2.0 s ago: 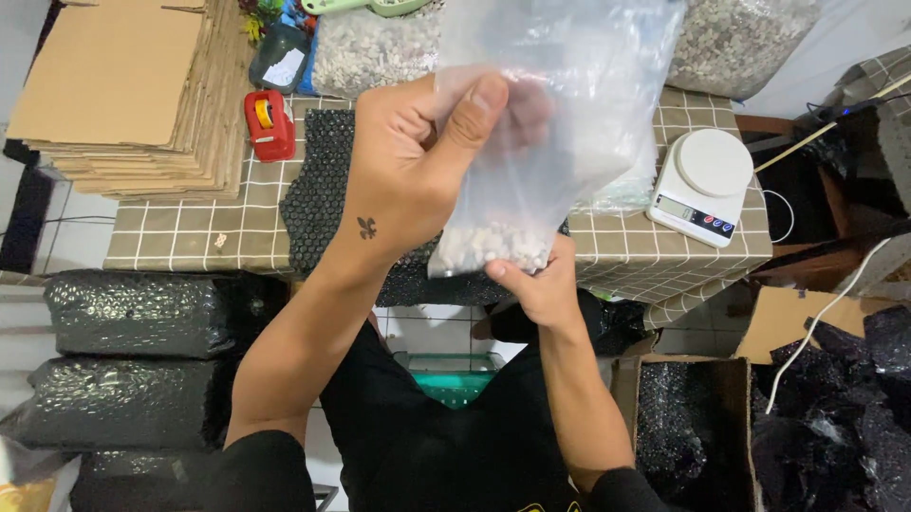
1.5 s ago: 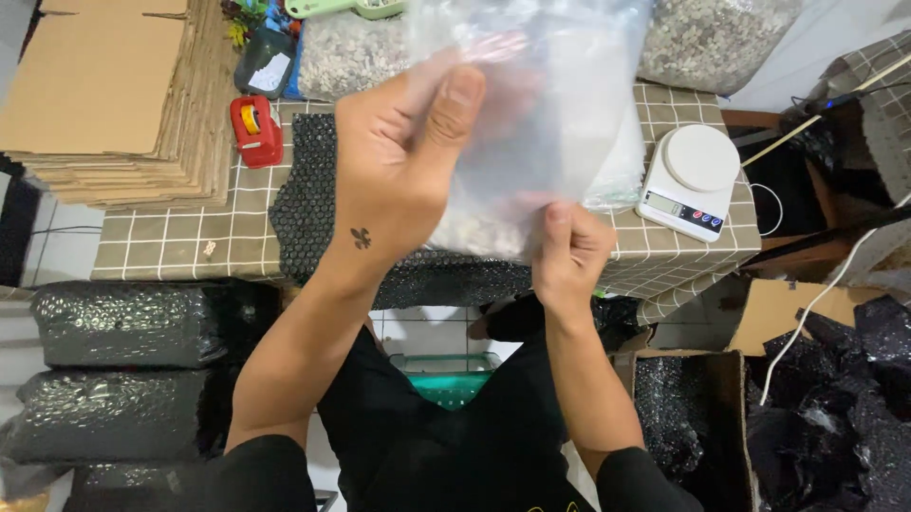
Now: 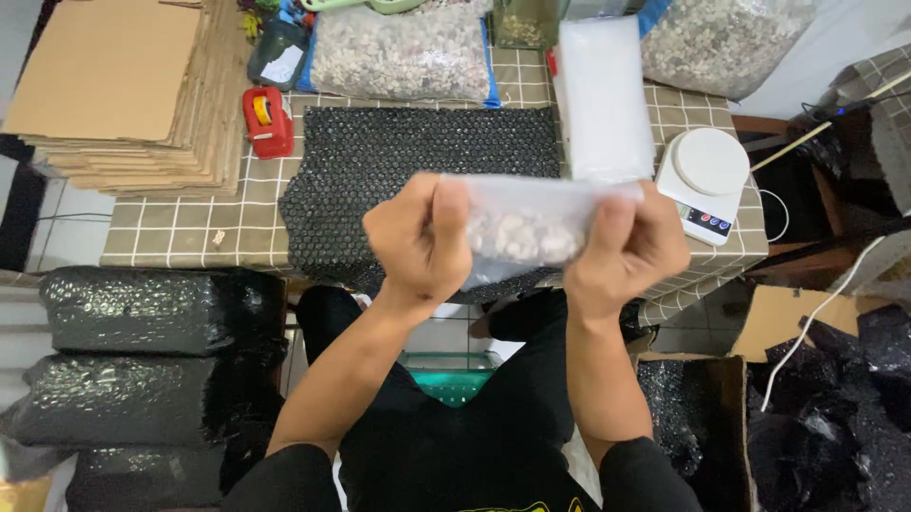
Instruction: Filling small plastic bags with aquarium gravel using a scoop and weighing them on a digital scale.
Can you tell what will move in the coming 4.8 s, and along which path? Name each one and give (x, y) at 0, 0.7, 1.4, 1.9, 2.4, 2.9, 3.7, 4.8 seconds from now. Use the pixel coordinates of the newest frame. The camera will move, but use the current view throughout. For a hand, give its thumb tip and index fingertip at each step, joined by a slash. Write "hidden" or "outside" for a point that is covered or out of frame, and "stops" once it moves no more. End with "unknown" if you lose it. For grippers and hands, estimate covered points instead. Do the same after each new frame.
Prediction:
small clear plastic bag of gravel: (527, 228) (474, 204) (470, 211) (473, 227) (467, 232) (472, 238) (480, 249) (480, 245)
left hand: (451, 180)/(457, 218) (456, 198)/(439, 165) (457, 219)/(430, 162) (467, 234)/(434, 188) (462, 229)/(463, 225) (459, 229)/(458, 220) (441, 197)/(436, 242) (476, 257)/(475, 243)
right hand: (619, 204)/(609, 210) (482, 223)/(504, 153) (478, 226)/(485, 194) (477, 204)/(474, 204) (477, 240)/(472, 194) (485, 242)/(478, 222) (495, 223)/(500, 247) (484, 249)/(488, 206)

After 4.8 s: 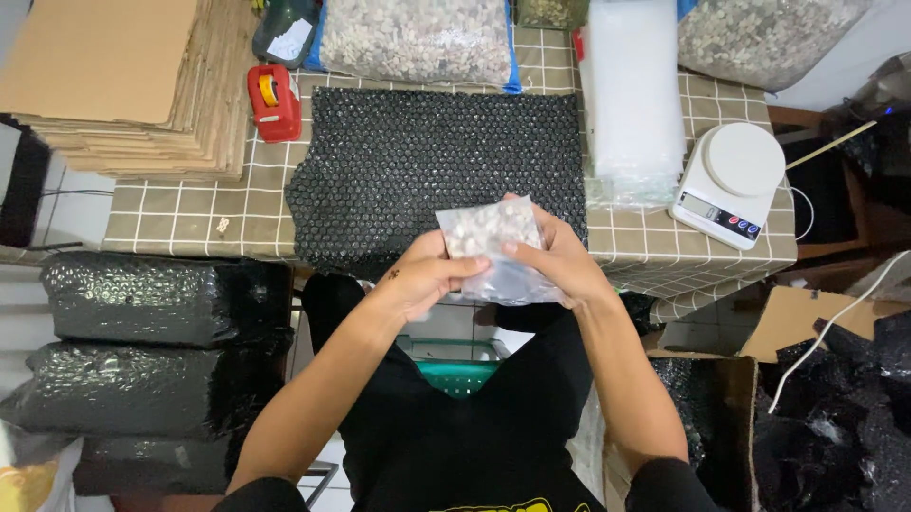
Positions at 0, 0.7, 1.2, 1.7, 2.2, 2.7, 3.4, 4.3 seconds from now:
small clear plastic bag of gravel: (494, 246) (474, 166) (469, 175) stops
left hand: (489, 260)/(488, 242) (455, 183)/(446, 138) (456, 194)/(432, 123) (452, 207)/(421, 161) (454, 210)/(429, 164) (452, 210)/(457, 205) (452, 212)/(443, 189) (458, 194)/(464, 153)
right hand: (498, 251)/(503, 203) (486, 179)/(514, 118) (489, 202)/(495, 190) (495, 192)/(508, 170) (503, 170)/(508, 166) (514, 159)/(510, 160) (479, 207)/(478, 185) (487, 189)/(471, 147)

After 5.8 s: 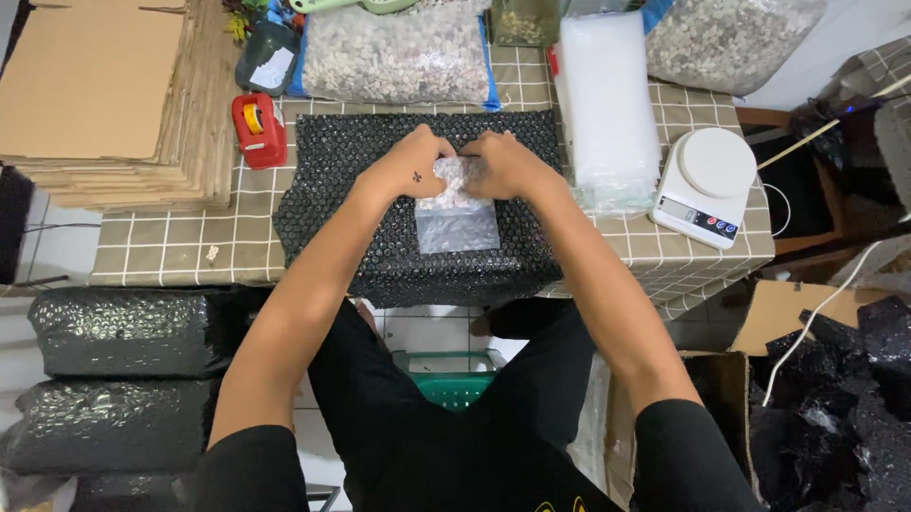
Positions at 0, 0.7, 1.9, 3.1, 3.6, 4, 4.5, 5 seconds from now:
small clear plastic bag of gravel: (455, 199) (465, 184) (467, 204) (453, 162) (457, 145) (452, 154) stops
left hand: (445, 186)/(452, 161) (442, 173)/(461, 163) (463, 244)/(460, 199) (449, 148)/(440, 142) (465, 150)/(465, 117) (615, 235)/(637, 217) (652, 418)/(682, 396) (599, 398)/(605, 388)
right hand: (464, 190)/(461, 156) (476, 183)/(471, 162) (471, 210)/(484, 166) (478, 209)/(499, 164) (491, 214)/(506, 164) (654, 352)/(655, 345) (666, 392)/(662, 388) (639, 387)/(643, 381)

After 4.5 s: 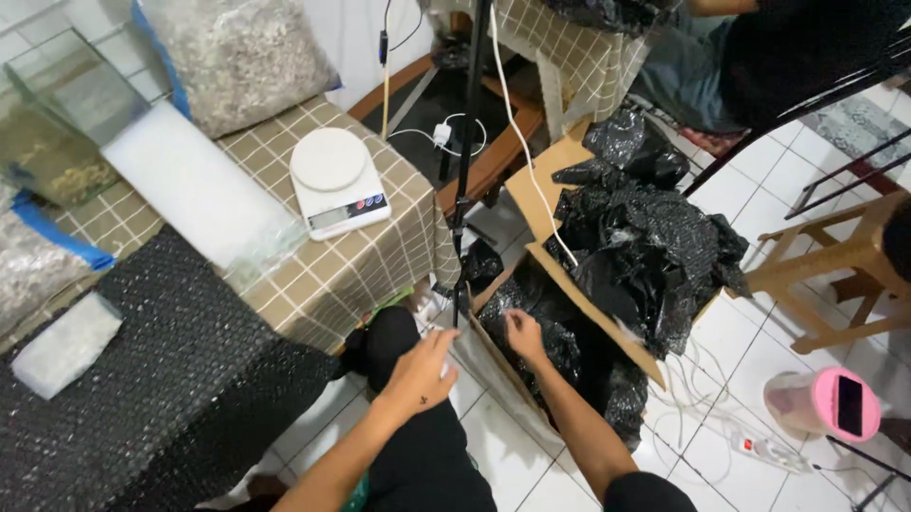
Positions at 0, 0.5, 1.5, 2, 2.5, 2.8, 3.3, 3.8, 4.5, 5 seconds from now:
crumpled black bubble wrap scrap: (541, 334) (541, 334) (534, 314) (538, 331) (523, 328) (522, 319) (523, 308) (520, 308) (516, 311) (526, 309)
left hand: (454, 371)/(461, 334) (444, 376)/(447, 361) (437, 373)/(439, 363) (454, 348)/(463, 337) (452, 351)/(462, 341) (443, 341)/(448, 330) (451, 345)/(456, 335) (461, 347)/(465, 338) (449, 344)/(456, 338) (435, 342)/(443, 334)
right hand: (505, 313)/(503, 312) (493, 325)/(494, 316) (491, 337)/(491, 313) (513, 295)/(516, 303) (541, 361)/(547, 335) (533, 355)/(545, 344) (523, 343)/(520, 332) (519, 329)/(530, 327) (522, 310)/(524, 306) (502, 328)/(500, 304)

